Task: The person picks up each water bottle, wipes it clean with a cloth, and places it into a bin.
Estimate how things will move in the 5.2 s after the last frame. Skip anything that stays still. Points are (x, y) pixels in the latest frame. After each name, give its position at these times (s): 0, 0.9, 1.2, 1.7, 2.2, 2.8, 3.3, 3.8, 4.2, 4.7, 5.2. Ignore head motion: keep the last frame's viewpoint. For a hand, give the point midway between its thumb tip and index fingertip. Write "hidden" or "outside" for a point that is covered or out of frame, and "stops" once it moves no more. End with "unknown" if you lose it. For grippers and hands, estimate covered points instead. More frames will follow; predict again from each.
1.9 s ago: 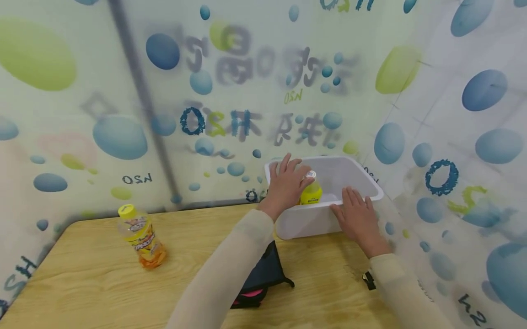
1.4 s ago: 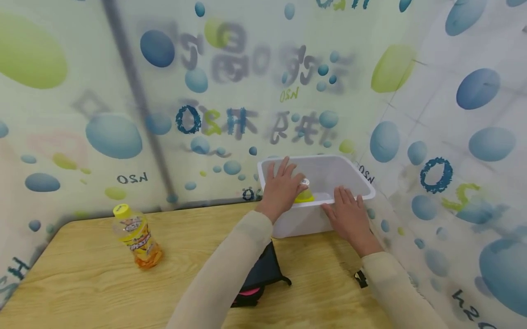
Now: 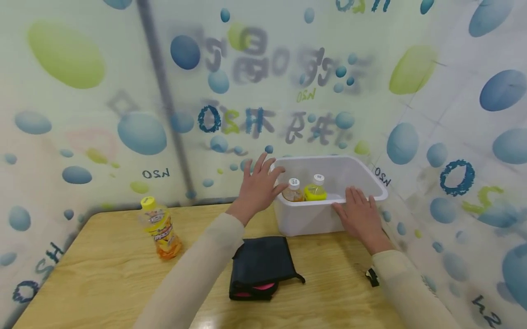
orange drink bottle with yellow cap: (161, 229) (161, 229) (161, 229) (161, 229) (160, 230) (161, 231) (163, 232) (190, 233) (220, 235) (220, 238) (218, 241)
dark gray and pink cloth: (263, 266) (263, 266) (263, 266) (263, 266) (257, 267) (258, 265) (259, 263) (257, 253) (245, 246) (233, 245) (226, 240)
left hand: (281, 178) (173, 179) (152, 190) (145, 200) (147, 201) (146, 201) (152, 202) (180, 204) (212, 208) (216, 209) (216, 211)
right hand: (338, 196) (322, 195) (288, 206) (235, 260) (228, 278) unknown

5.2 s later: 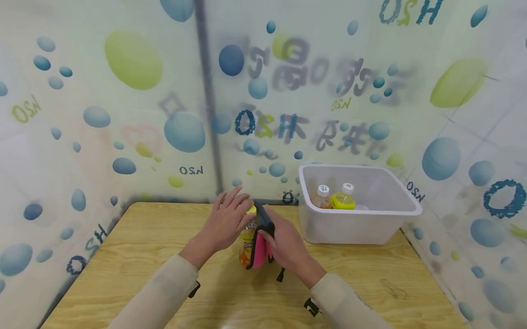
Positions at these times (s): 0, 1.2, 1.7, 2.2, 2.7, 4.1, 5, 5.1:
dark gray and pink cloth: (262, 238) (260, 238) (266, 240) (275, 244) (274, 247) (256, 236) (277, 245) (277, 245)
right hand: (256, 217) (255, 223) (257, 241) (256, 251) (257, 245) (253, 222) (259, 251) (259, 253)

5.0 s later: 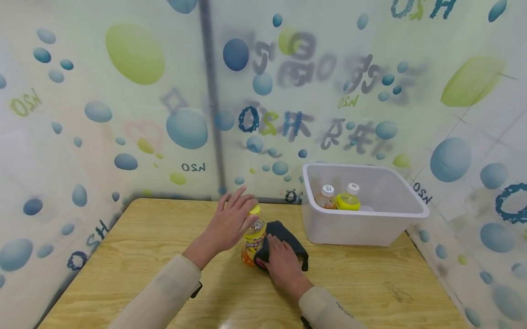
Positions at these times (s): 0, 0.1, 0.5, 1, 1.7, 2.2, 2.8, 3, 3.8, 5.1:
dark gray and pink cloth: (280, 245) (280, 245) (280, 245) (266, 253) (259, 239) (262, 242) (278, 251) (282, 246) (284, 245) (260, 238)
right hand: (261, 251) (261, 252) (258, 248) (262, 233) (257, 222) (261, 226) (259, 244) (259, 249) (264, 248) (260, 218)

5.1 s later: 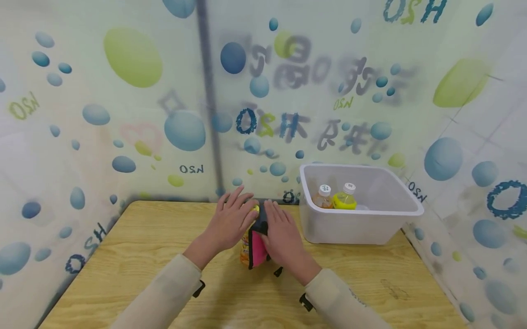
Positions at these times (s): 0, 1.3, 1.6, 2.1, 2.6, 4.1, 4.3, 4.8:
dark gray and pink cloth: (259, 238) (261, 239) (262, 241) (275, 248) (278, 248) (276, 249) (266, 251) (260, 235)
right hand: (258, 218) (260, 224) (263, 232) (260, 250) (255, 250) (257, 241) (259, 233) (255, 220)

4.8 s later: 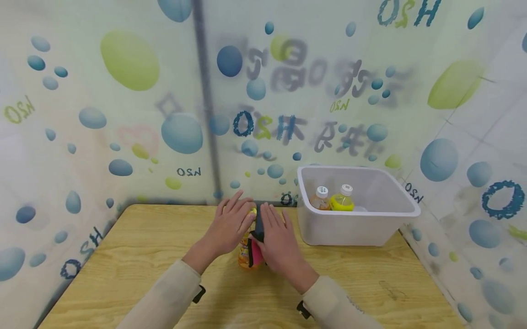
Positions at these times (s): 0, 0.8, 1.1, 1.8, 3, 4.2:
dark gray and pink cloth: (258, 238) (267, 244) (276, 247) (263, 247) (262, 241) (270, 247)
right hand: (253, 222) (256, 247) (258, 257) (259, 239) (260, 242) (264, 245)

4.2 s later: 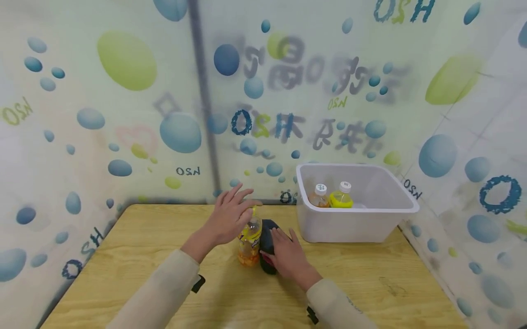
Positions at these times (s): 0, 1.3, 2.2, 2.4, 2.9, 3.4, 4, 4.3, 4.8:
dark gray and pink cloth: (269, 245) (260, 233) (269, 241) (275, 243) (274, 243) (264, 249) (258, 239) stops
right hand: (264, 243) (258, 219) (258, 247) (259, 253) (255, 246) (258, 237) (257, 220) (256, 223) (260, 227)

